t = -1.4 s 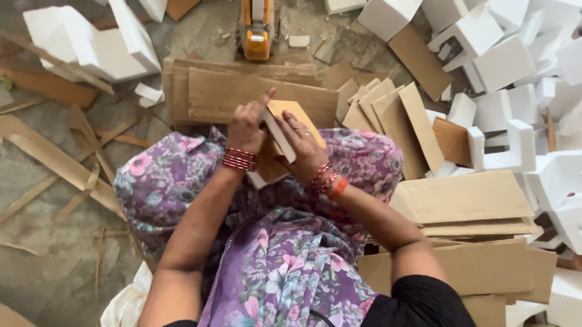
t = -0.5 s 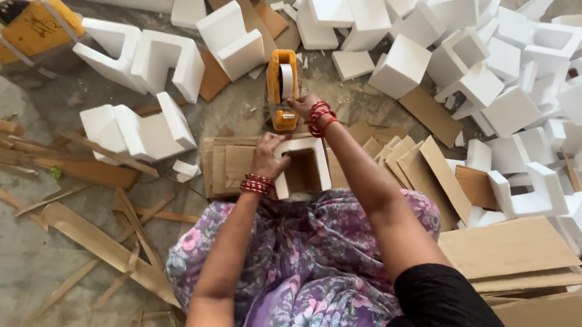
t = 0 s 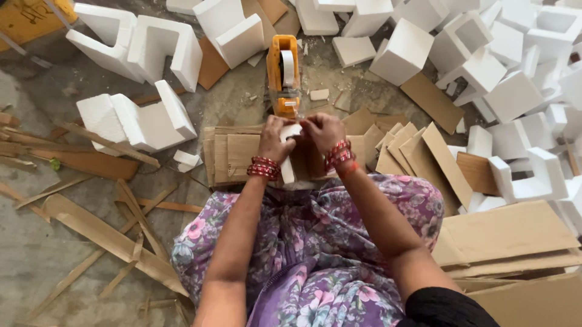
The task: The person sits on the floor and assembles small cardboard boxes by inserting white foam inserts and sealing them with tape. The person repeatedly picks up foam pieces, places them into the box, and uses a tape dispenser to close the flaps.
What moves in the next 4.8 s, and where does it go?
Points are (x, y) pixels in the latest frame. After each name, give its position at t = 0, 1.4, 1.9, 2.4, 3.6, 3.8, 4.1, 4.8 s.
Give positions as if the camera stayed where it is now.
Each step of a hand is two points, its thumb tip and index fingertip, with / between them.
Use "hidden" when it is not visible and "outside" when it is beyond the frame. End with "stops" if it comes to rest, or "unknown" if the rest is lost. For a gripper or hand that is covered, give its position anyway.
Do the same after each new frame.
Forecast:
white foam U-piece covered with orange cardboard: (304, 157) (305, 150) (307, 151) (313, 168) (310, 190) (294, 198) (293, 210) (295, 209)
left hand: (290, 139)/(290, 122) (291, 143)/(289, 127) (292, 143)/(291, 127) (295, 160)/(291, 142) (302, 187)/(304, 171) (297, 217)/(300, 210) (299, 231)/(302, 228) (302, 232)/(306, 230)
right hand: (302, 121)/(303, 127) (296, 141)/(288, 144) (287, 152)/(291, 141) (293, 103)/(294, 113) (284, 151)/(295, 154) (284, 171)/(287, 168) (283, 184)/(285, 179) (286, 184)/(287, 181)

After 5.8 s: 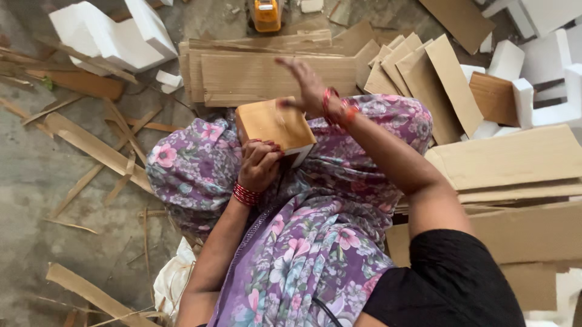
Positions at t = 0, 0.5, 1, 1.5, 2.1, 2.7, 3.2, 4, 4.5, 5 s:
white foam U-piece covered with orange cardboard: (276, 131) (273, 130) (275, 125) (297, 125) hidden hidden hidden hidden hidden hidden
white foam U-shaped insert: outside outside outside outside outside outside (312, 27) (272, 59) (256, 58) (244, 55)
long tan cardboard strip: (278, 79) (278, 79) (278, 79) (278, 79) (278, 79) (278, 79) (253, 69) (259, 68) (264, 66) (255, 64)
left hand: (277, 157)/(279, 154) (276, 156)/(279, 154) (274, 156)/(276, 153) (283, 109)/(262, 72) (209, 81)/(190, 64) (213, 85)/(192, 63) (186, 68)/(175, 64) (192, 66)/(185, 56) (220, 58)/(216, 49) (230, 59)/(210, 41)
right hand: (279, 109)/(280, 62) (275, 91)/(287, 48) (280, 77)/(287, 41) (309, 110)/(305, 89) outside outside (303, 51)/(318, 10) (239, 65)/(253, 47) (224, 74)/(229, 53) (294, 43)/(289, 46)

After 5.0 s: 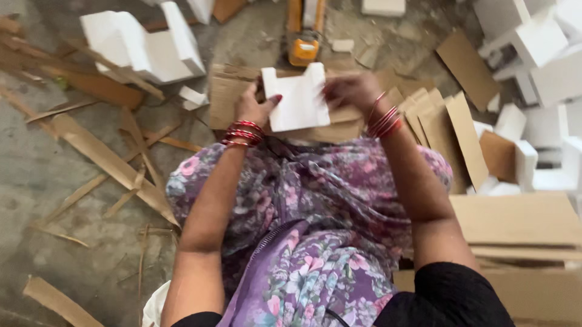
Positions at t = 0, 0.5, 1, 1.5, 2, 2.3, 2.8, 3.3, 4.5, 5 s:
white foam U-shaped insert: (296, 98) (296, 101) (294, 99) (301, 98) (329, 100) (329, 100) (313, 96) (280, 114) (301, 121) (305, 115)
long tan cardboard strip: (300, 105) (311, 105) (294, 109) (300, 128) (326, 129) (326, 129) (315, 131) hidden (300, 159) (300, 158)
orange-brown cardboard sheet: (497, 158) (497, 158) (497, 158) (497, 158) (497, 158) (497, 158) (519, 113) (299, 89) (311, 102) (308, 100)
left hand: (280, 98)/(263, 80) (281, 99)/(263, 80) (282, 99)/(262, 81) (276, 129)/(279, 89) (302, 139)/(322, 78) (302, 135)/(317, 72) (296, 131)/(312, 73) (290, 123)/(288, 76) (289, 98)/(286, 83) (280, 95)/(279, 78)
right hand: (337, 91)/(331, 92) (353, 109)/(367, 102) (303, 115)/(320, 90) (320, 77)/(300, 62) (406, 100)/(417, 71) (482, 138)/(517, 114) (534, 111)/(536, 103) (321, 96)/(318, 77) (312, 107)/(315, 101) (313, 105)/(310, 103)

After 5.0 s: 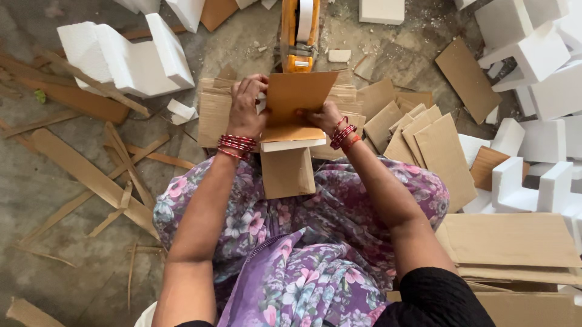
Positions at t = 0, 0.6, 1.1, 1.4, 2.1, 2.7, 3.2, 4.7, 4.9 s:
orange-brown cardboard sheet: (296, 109) (293, 119) (293, 129) (291, 128) (293, 125) (287, 121) (293, 113) (289, 111) (291, 116)
left hand: (267, 107)/(265, 90) (272, 105)/(274, 90) (290, 94)/(281, 89) (288, 96)/(289, 72) (283, 101)/(286, 84) (268, 98)/(283, 80) (271, 100)/(283, 80) (262, 102)/(284, 81) (265, 104)/(287, 85)
right hand: (301, 114)/(299, 111) (298, 117)/(296, 107) (291, 115)/(297, 106) (287, 116)/(287, 105) (306, 120)/(296, 116) (301, 108)/(293, 107) (311, 105)/(309, 106) (314, 107)/(321, 68) (299, 103)/(298, 81)

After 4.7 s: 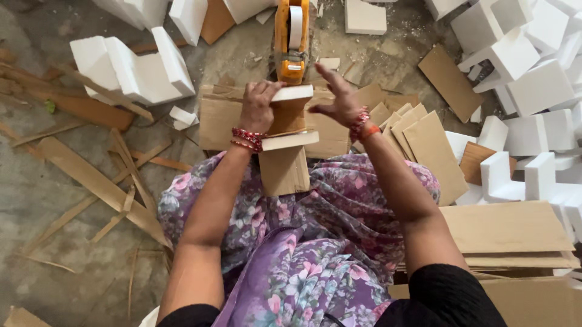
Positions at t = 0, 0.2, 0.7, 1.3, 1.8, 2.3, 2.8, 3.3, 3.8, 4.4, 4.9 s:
left hand: (264, 104)/(284, 84) (267, 106)/(287, 87) (267, 105)/(283, 88) (279, 101)/(295, 85) (279, 98)/(295, 82) (276, 100)/(297, 85) (279, 99)/(298, 84) (264, 102)/(286, 88) (274, 102)/(295, 86) (276, 98)/(294, 84) (269, 98)/(290, 84)
right hand: (312, 108)/(318, 71) (298, 105)/(297, 84) (299, 109)/(300, 89) (303, 49)/(305, 59) (318, 91)/(317, 95) (314, 118)/(314, 118) (311, 104)/(316, 99) (318, 73)/(315, 76) (298, 70)/(295, 74) (299, 74)/(297, 78) (301, 98)/(305, 88)

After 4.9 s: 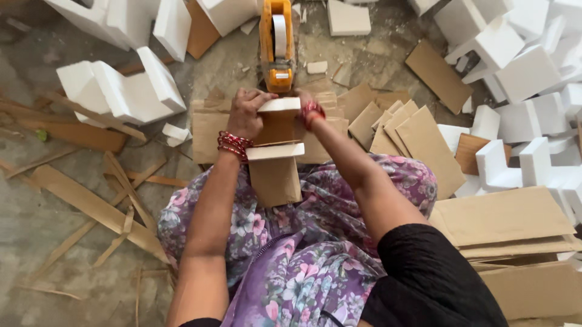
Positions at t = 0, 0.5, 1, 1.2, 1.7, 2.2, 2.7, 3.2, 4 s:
white foam U-shaped insert: (276, 128) (278, 129) (286, 124) (298, 123) (299, 123) (301, 125) (305, 130) stops
long tan cardboard strip: (275, 180) (277, 180) (282, 176) (287, 175) (289, 174) (290, 176) (293, 179) (294, 180) (295, 186)
orange-brown cardboard sheet: (276, 128) (277, 129) (283, 124) (295, 123) (295, 122) (290, 127) (295, 131) (295, 130) (302, 128)
left hand: (254, 111)/(274, 96) (256, 112)/(272, 97) (257, 110)/(270, 91) (281, 106)/(285, 91) (283, 106)/(287, 89) (282, 105)/(287, 91) (279, 113)/(293, 95) (289, 115)/(287, 100) (287, 120)/(288, 102)
right hand: (288, 106)/(291, 96) (288, 109)/(293, 86) (308, 111)/(307, 95) (306, 61)/(307, 64) (302, 81)/(301, 88) (300, 121)/(297, 124) (294, 129)/(292, 128) (297, 123)/(293, 126) (287, 78)/(291, 82)

